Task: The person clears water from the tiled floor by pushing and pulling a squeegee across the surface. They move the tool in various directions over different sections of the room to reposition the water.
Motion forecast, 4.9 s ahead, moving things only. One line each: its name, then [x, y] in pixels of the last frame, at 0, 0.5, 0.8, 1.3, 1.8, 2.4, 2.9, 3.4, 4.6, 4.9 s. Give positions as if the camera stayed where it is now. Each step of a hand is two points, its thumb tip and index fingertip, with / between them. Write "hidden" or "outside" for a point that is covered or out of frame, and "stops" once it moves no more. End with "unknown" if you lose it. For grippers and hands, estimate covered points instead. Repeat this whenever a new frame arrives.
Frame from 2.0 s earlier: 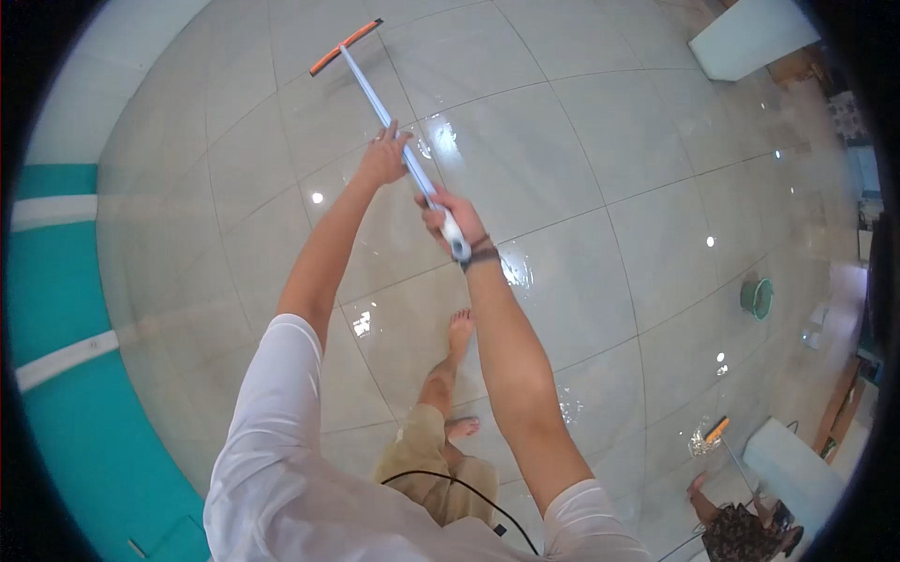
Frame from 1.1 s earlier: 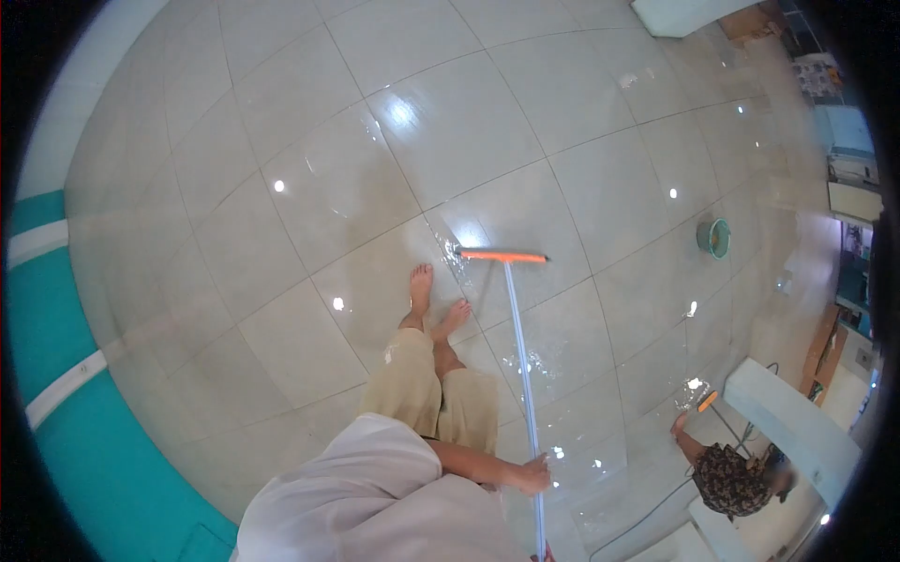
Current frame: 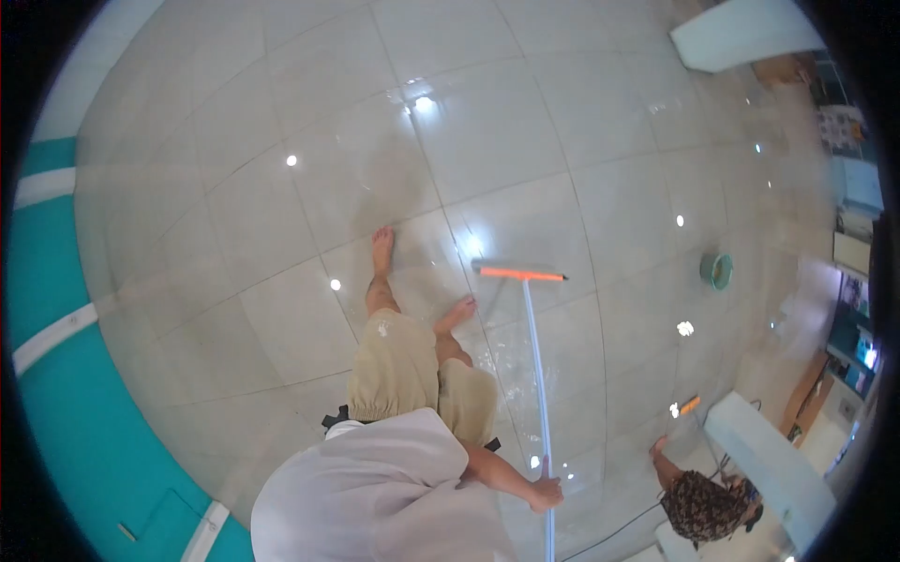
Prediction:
long-handled orange floor squeegee: [540, 386] [326, 22] [314, 12] [403, 211] [403, 227] [295, 54] [337, 9] [331, 30] [280, 115] [291, 7]
left hand: [538, 504]/[541, 499] [350, 75]/[358, 61] [334, 50]/[342, 23] [418, 345]/[423, 334] [409, 342]/[418, 336] [265, 154]/[284, 159] [295, 97]/[303, 103] [263, 128]/[269, 137] [208, 281]/[216, 294] [260, 90]/[271, 91]
right hand: outside/[554, 559] [353, 97]/[356, 91] [333, 52]/[340, 69] [427, 408]/[428, 420] [414, 429]/[415, 438] [291, 141]/[307, 152] [345, 41]/[353, 49] [333, 64]/[348, 64] [283, 151]/[297, 151] [319, 37]/[327, 41]

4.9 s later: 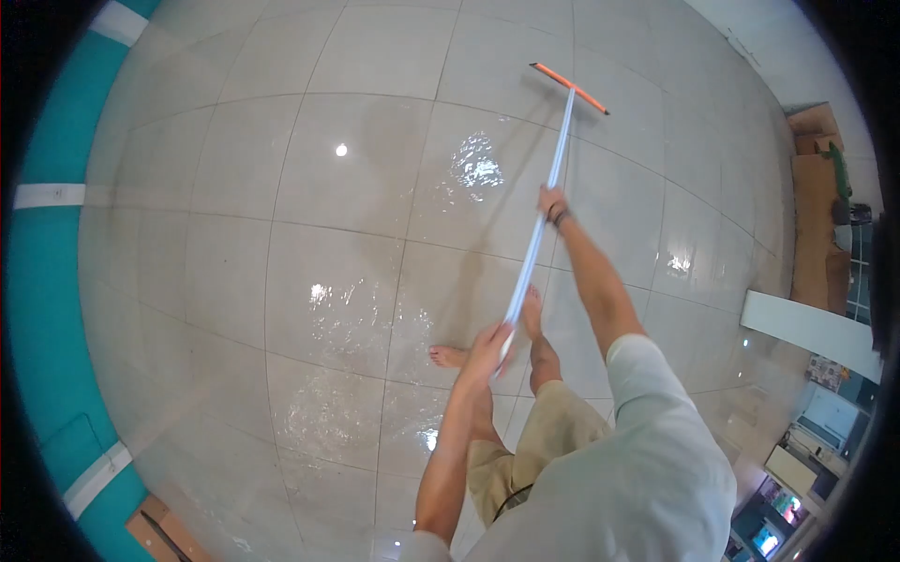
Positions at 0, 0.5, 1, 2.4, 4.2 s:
long-handled orange floor squeegee: [558, 157] [400, 351] [375, 372] [286, 428] [271, 369]
left hand: [503, 332]/[511, 339] [327, 547]/[331, 557] outside outside [248, 561]/outside
right hand: [533, 188]/[537, 201] [364, 421]/[374, 414] [344, 428]/[363, 430] [277, 484]/[295, 481] [251, 448]/[270, 443]

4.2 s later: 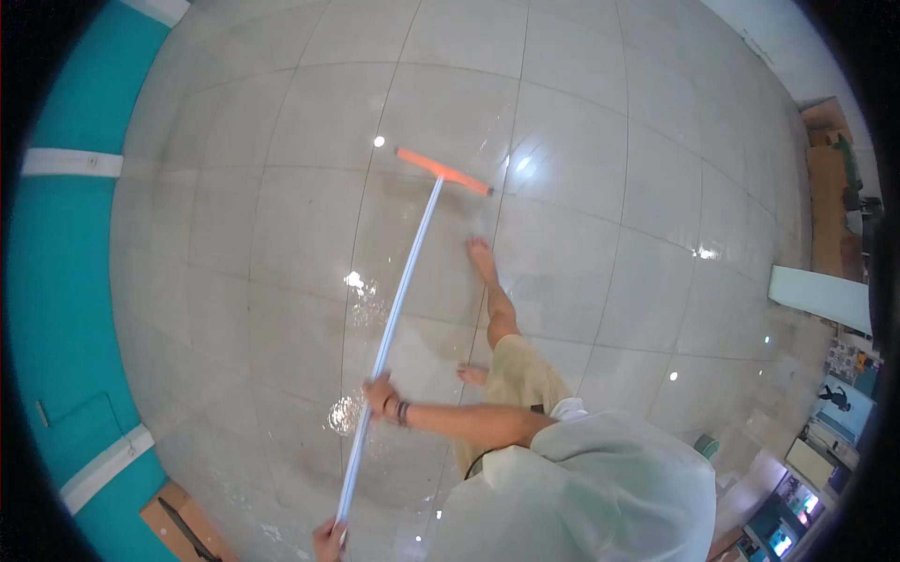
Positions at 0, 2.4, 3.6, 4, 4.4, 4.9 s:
long-handled orange floor squeegee: [404, 284] [308, 288] [278, 309] [308, 166] [358, 48] [359, 73]
left hand: [342, 524]/[345, 527] [248, 512]/[256, 514] [206, 487]/[209, 491] unknown
right hand: [366, 376]/[384, 373] [279, 370]/[298, 371] [249, 365]/[265, 372] unknown

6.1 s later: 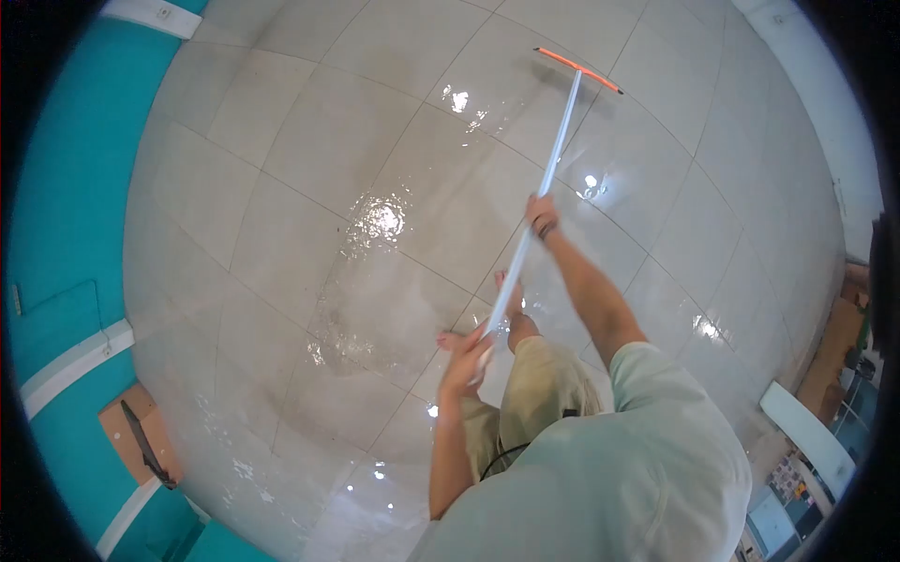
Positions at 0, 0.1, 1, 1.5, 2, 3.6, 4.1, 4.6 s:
long-handled orange floor squeegee: [557, 152] [550, 146] [395, 315] [432, 202] [312, 368] [521, 293] [449, 374] [392, 438]
left hand: [485, 343]/[485, 327] [503, 329]/[504, 316] [341, 503]/[342, 490] [384, 386]/[387, 371] [293, 531]/[291, 518] [423, 457]/[424, 441] [377, 513]/[379, 503] outside
right hand: [524, 197]/[531, 204] [529, 184]/[535, 193] [369, 378]/[385, 378] [428, 244]/[437, 243] [301, 420]/[315, 418] [482, 328]/[492, 331] [418, 405]/[429, 405] [359, 491]/[369, 490]

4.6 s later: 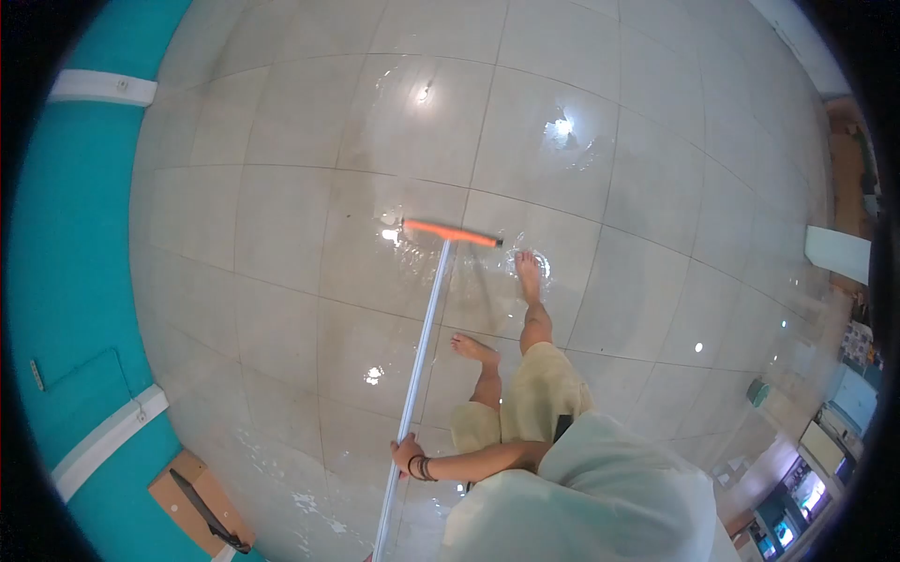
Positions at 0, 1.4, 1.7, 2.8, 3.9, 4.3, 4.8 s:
long-handled orange floor squeegee: [423, 344] [466, 370] [615, 208] [524, 372] [588, 410] [608, 377] [740, 213]
left hand: [384, 560]/[384, 551] outside/[440, 558] [570, 395]/[567, 383] [512, 558]/[516, 557] [577, 553]/[573, 547] [591, 543]/[588, 539] [734, 317]/[731, 316]
right hand: [398, 427]/[412, 427] [443, 451]/[454, 446] [588, 259]/[595, 263] [517, 461]/[526, 453] [573, 469]/[578, 463] [601, 456]/[606, 449] [715, 220]/[713, 227]

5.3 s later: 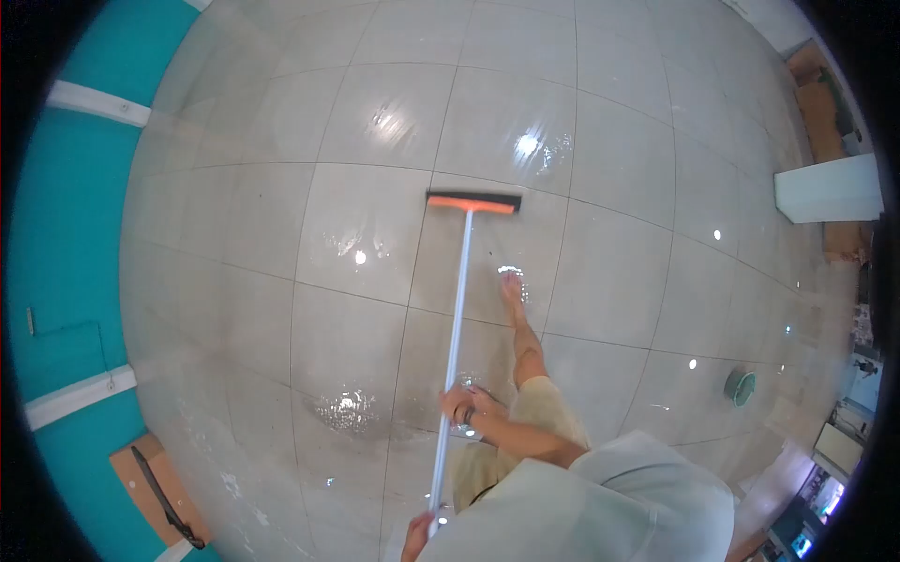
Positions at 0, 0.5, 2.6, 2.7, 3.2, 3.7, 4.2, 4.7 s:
long-handled orange floor squeegee: [458, 312] [463, 327] [658, 218] [643, 259] [528, 478] [598, 390] [701, 286] [577, 487]
left hand: [435, 509]/[443, 505] [439, 552]/[444, 545] [659, 347]/[663, 350] [632, 406]/[635, 407] outside [562, 556]/[563, 551] [693, 402]/[692, 407] outside
right hand: [441, 387]/[455, 388] [444, 422]/[458, 423] [636, 245]/[636, 252] [618, 306]/[616, 312] [520, 534]/[528, 529] [574, 470]/[580, 464] [672, 310]/[672, 312] [545, 520]/[549, 515]

